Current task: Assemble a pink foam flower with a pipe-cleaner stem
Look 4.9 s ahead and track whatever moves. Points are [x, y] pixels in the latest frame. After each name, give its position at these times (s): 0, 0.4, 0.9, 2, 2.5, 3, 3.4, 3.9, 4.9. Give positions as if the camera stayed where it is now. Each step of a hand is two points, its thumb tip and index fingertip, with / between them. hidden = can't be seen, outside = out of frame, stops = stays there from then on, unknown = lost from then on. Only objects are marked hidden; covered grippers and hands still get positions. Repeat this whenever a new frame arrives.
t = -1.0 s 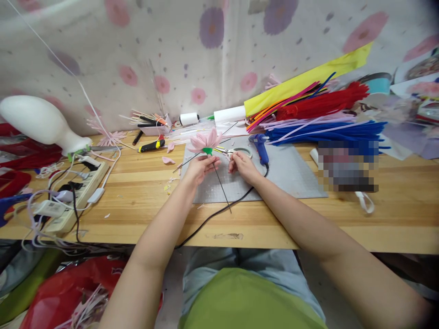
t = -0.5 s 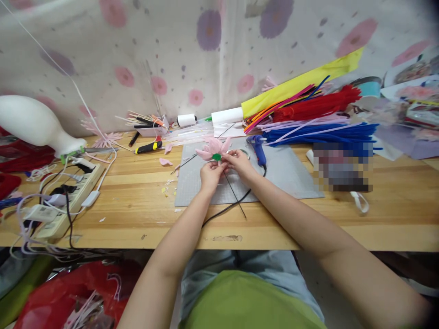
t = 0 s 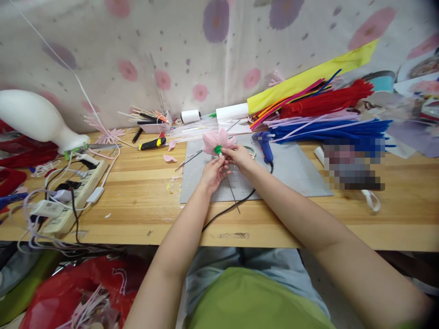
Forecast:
pink flower with green base and thin stem: [217, 144] [215, 147] [216, 147] [206, 146] [204, 149] [209, 147] [207, 148] [214, 147] [216, 154]
left hand: [227, 157]/[226, 158] [228, 161]/[225, 162] [224, 156]/[223, 162] [213, 155]/[213, 159] [211, 155]/[213, 156] [213, 158]/[216, 157] [212, 158]/[214, 158] [218, 157]/[218, 158] [209, 162]/[206, 160]
right hand: [219, 149]/[228, 150] [215, 155]/[225, 153] [218, 156]/[226, 154] [223, 149]/[230, 155] [299, 145]/[294, 151] [361, 145]/[349, 142] [370, 162]/[353, 158] [305, 173]/[298, 176] [226, 175]/[217, 153]

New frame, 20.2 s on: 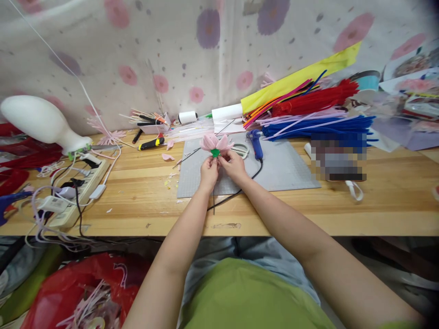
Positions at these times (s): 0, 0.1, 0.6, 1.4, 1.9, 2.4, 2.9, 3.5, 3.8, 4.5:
left hand: [219, 155]/[218, 160] [218, 156]/[218, 160] [215, 157]/[216, 160] [214, 153]/[218, 155] [214, 156]/[216, 151] [217, 155]/[219, 150] [218, 157]/[219, 152] [218, 156]/[218, 155] stops

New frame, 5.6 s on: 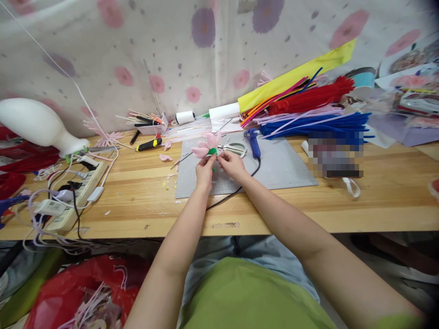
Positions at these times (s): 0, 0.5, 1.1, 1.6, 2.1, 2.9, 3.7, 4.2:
left hand: [215, 154]/[215, 157] [205, 156]/[212, 154] [216, 154]/[218, 158] [217, 157]/[216, 158] [218, 157]/[218, 157] [221, 157]/[220, 158] [221, 159]/[222, 158] [217, 153]/[221, 156]
right hand: [216, 158]/[219, 162] [216, 156]/[219, 161] [213, 161]/[216, 163] [216, 161]/[207, 159] [222, 148]/[226, 149] [218, 163]/[219, 160] [215, 154]/[228, 149] [216, 155]/[228, 148]

